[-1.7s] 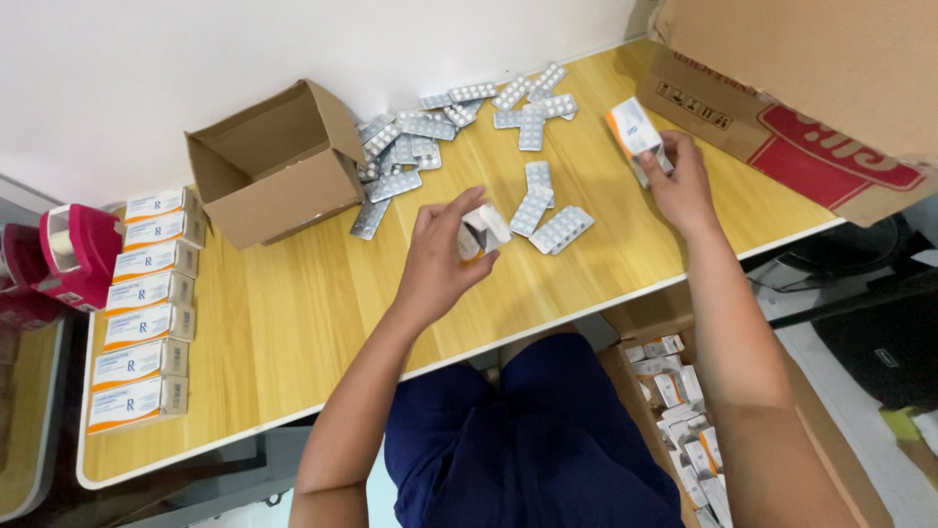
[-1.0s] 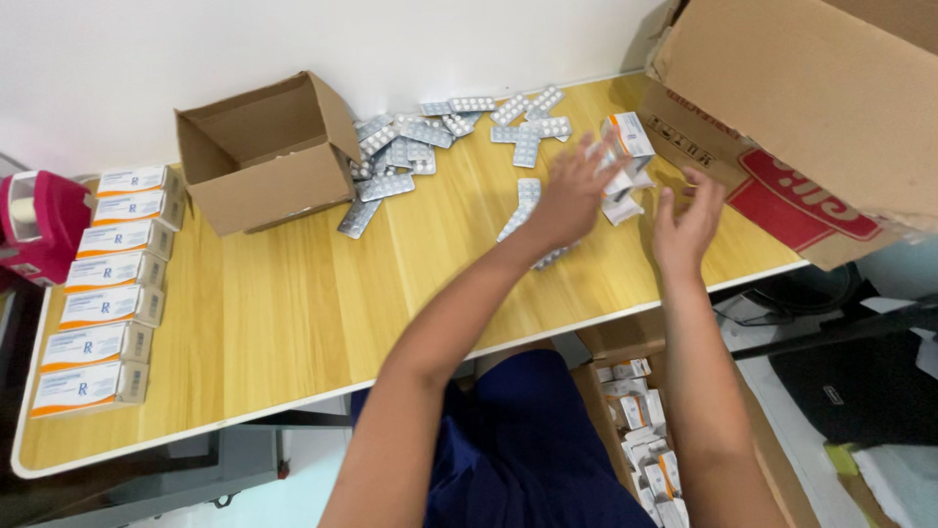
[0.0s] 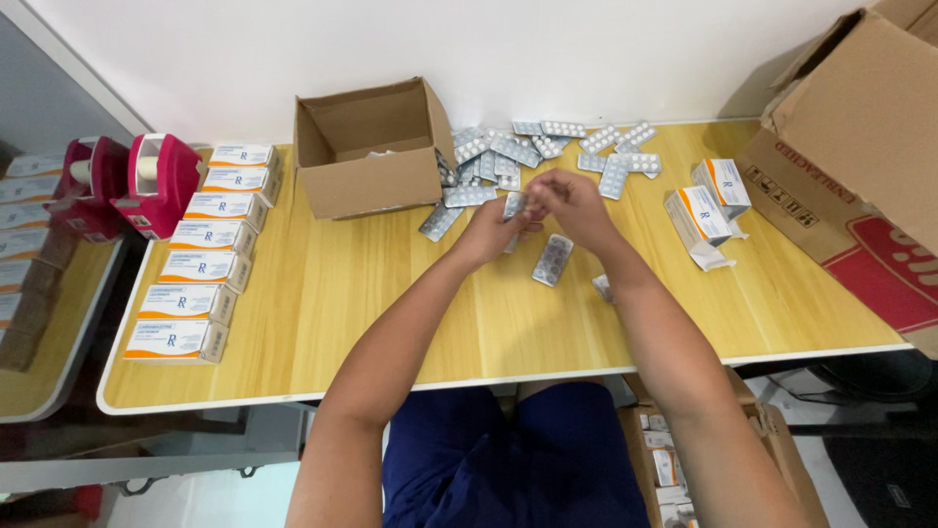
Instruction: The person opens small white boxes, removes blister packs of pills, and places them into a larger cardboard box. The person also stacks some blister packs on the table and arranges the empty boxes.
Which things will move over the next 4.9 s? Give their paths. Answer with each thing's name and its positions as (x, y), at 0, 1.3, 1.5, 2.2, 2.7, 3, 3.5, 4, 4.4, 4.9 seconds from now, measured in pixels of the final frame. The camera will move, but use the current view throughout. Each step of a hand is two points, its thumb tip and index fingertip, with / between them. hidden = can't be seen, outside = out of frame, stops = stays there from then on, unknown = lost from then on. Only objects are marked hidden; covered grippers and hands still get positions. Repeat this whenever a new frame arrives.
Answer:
stack of silver blister packs: (514, 214) (479, 188) (481, 194) (487, 196) (479, 192) (480, 192) (478, 195) (480, 200) (472, 195) (481, 197)
left hand: (532, 209)/(538, 200) (496, 193)/(489, 169) (505, 185)/(500, 180) (508, 182)/(505, 186) (494, 181)/(494, 178) (497, 178)/(497, 182) (486, 178)/(483, 180) (498, 187)/(490, 180) (487, 182)/(483, 179) (496, 180)/(493, 179)
right hand: (543, 189)/(541, 185) (559, 261)/(556, 240) (540, 211)/(539, 205) (597, 185)/(603, 175) (595, 179)/(605, 154) (609, 174)/(615, 173) (526, 201)/(531, 178) (558, 199)/(555, 174) (559, 274)/(537, 234) (600, 264)/(606, 244)

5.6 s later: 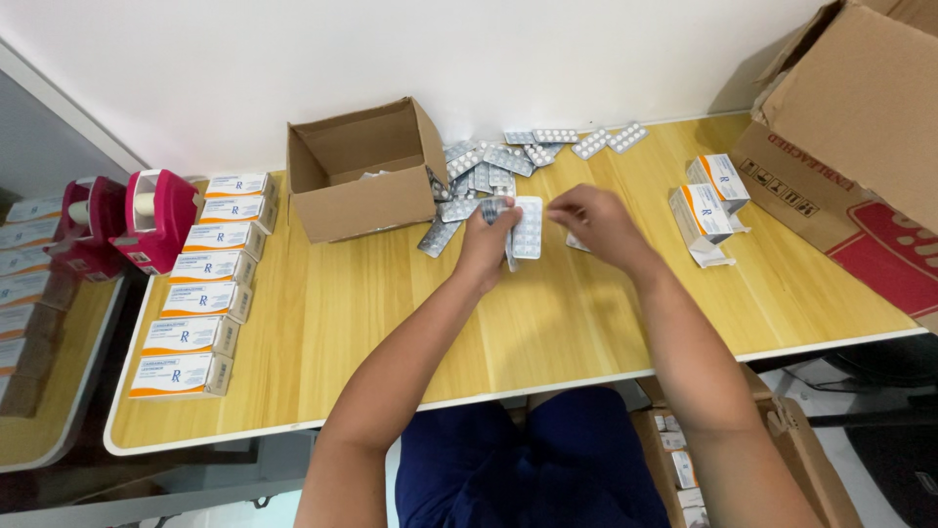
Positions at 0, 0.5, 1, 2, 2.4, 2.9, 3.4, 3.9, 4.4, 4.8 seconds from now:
stack of silver blister packs: (509, 224) (489, 222) (521, 235) (447, 193) (485, 212) (420, 188) (462, 191) (453, 197) (498, 213) (508, 208)
left hand: (518, 211)/(514, 204) (510, 215)/(488, 193) (530, 209)/(532, 208) (458, 166)/(448, 161) (499, 196)/(493, 179) (429, 172)/(407, 156) (467, 171)/(449, 154) (474, 176)/(457, 156) (510, 197)/(494, 176) (493, 181)/(490, 163)
right hand: (550, 217)/(553, 212) (586, 244)/(590, 230) (545, 209)/(545, 203) (554, 154)/(553, 153) (508, 191)/(506, 185) (494, 200)/(499, 196) (489, 205)/(489, 184) (495, 245)/(496, 173) (492, 264)/(483, 167) (495, 252)/(489, 154)

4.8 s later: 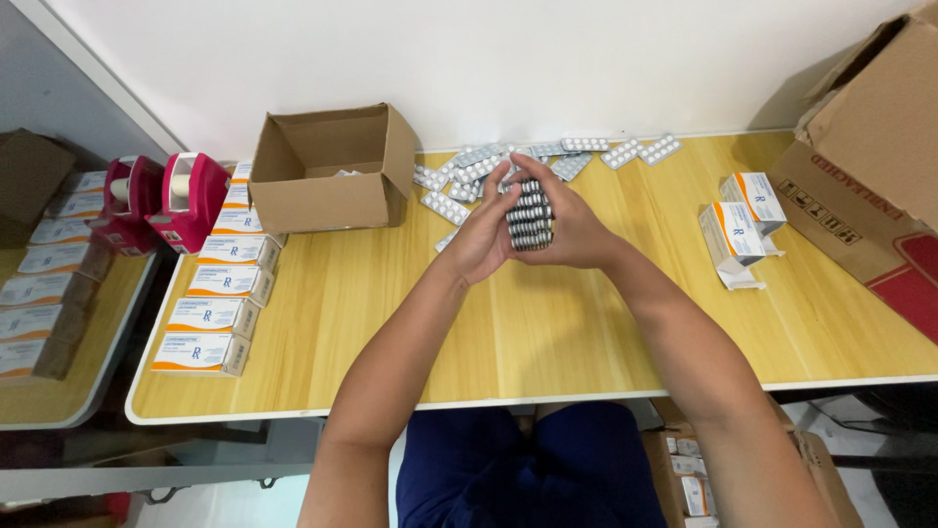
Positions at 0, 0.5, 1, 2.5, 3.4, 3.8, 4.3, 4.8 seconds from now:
small white and orange medicine box: (731, 236) (731, 236) (731, 236) (731, 236) (731, 236) (731, 236) (727, 231) (607, 223)
stack of silver blister packs: (528, 214) (509, 203) (499, 200) (497, 199) (486, 208) (532, 199) (777, 234) (721, 230)
left hand: (514, 185)/(513, 166) (520, 189)/(518, 178) (514, 182)/(509, 174) (507, 181)/(505, 177) (491, 179)/(491, 176) (527, 181)/(528, 173) (706, 250)/(731, 239) (578, 239)/(590, 229)
right hand: (512, 259)/(512, 158) (529, 222)/(530, 151) (525, 207)/(524, 191) (510, 219)/(511, 179) (493, 242)/(503, 187) (535, 218)/(556, 177) (768, 239)/(790, 228) (713, 240)/(729, 215)

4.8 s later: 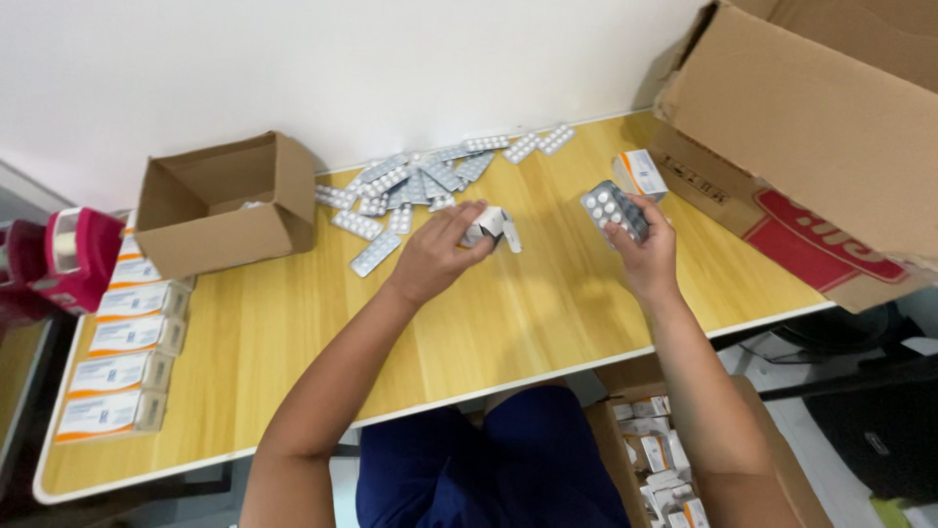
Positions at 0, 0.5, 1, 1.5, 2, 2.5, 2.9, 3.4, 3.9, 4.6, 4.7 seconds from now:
small white and orange medicine box: (484, 227) (354, 197) (345, 196) (343, 199) (346, 199) (347, 197) (352, 200) (360, 200) (433, 230) (396, 212) (393, 215)
stack of silver blister packs: (614, 213) (421, 208) (432, 208) (430, 212) (432, 218) (434, 222) (435, 225) (436, 229) (469, 235) (416, 200) (421, 201)
left hand: (481, 243)/(488, 232) (399, 215)/(389, 184) (398, 216)/(387, 186) (398, 214)/(389, 184) (397, 217)/(402, 198) (399, 214)/(397, 193) (401, 218)/(408, 202) (406, 222)/(402, 194) (452, 244)/(452, 211) (435, 224)/(401, 188) (432, 226)/(403, 186)
right hand: (608, 223)/(619, 198) (431, 215)/(417, 187) (439, 207)/(427, 206) (434, 217)/(435, 192) (432, 220)/(419, 191) (434, 216)/(424, 196) (438, 216)/(432, 199) (441, 217)/(438, 202) (497, 185)/(481, 176) (416, 243)/(415, 190) (416, 243)/(414, 193)

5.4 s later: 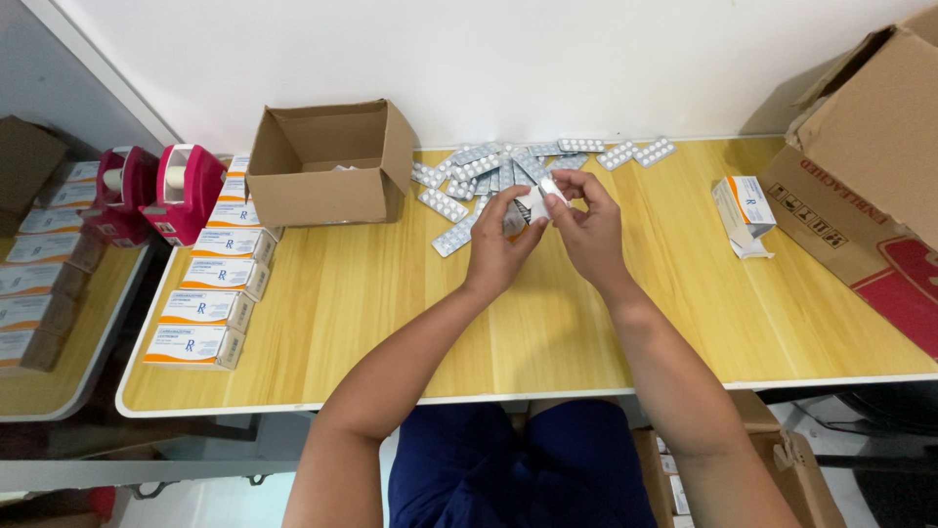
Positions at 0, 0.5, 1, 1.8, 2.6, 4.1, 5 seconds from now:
left hand: (544, 222)/(525, 191) (556, 239)/(531, 194) (517, 202)/(516, 190) (530, 227)/(537, 178) (532, 233)/(533, 178) (527, 236)/(528, 181) (527, 221)/(518, 192)
right hand: (550, 198)/(553, 175) (540, 219)/(552, 174) (563, 207)/(565, 182) (555, 213)/(557, 205) (550, 216)/(558, 204) (530, 219)/(556, 207) (563, 188)/(558, 183)

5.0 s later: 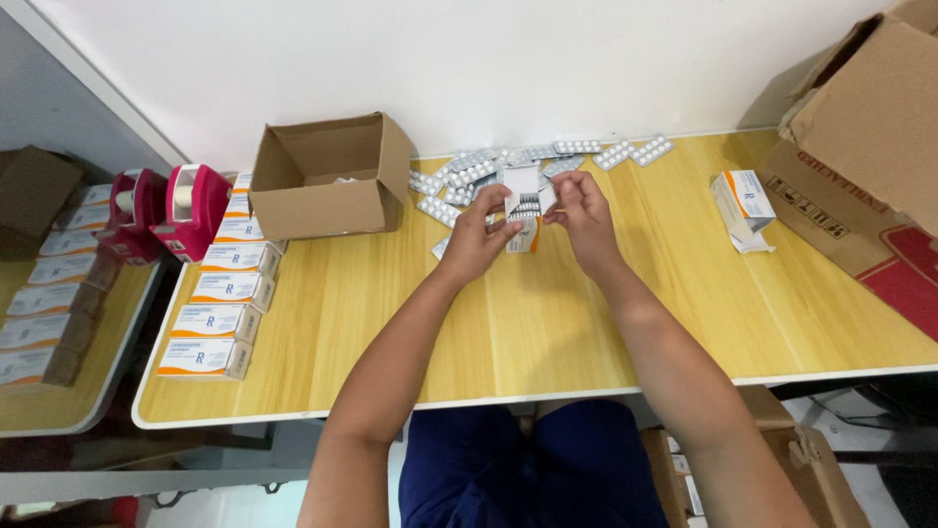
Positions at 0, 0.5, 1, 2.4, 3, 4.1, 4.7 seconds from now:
small white and orange medicine box: (523, 219) (523, 224) (526, 227) (190, 243) (258, 160) (245, 179) (245, 179)
small white and orange medicine box: (742, 202) (742, 202) (742, 202) hidden hidden (565, 226) (478, 208)
left hand: (522, 223)/(513, 195) (523, 224)/(506, 199) (527, 227)/(512, 201) (169, 275)/(195, 223) (236, 184)/(256, 143) (564, 253)/(581, 212) (482, 229)/(481, 190)
right hand: (557, 189)/(552, 185) (530, 212)/(529, 200) (531, 210)/(539, 203) (470, 277)/(459, 254) (481, 288)/(467, 269) (568, 241)/(565, 207) (511, 218)/(522, 174)

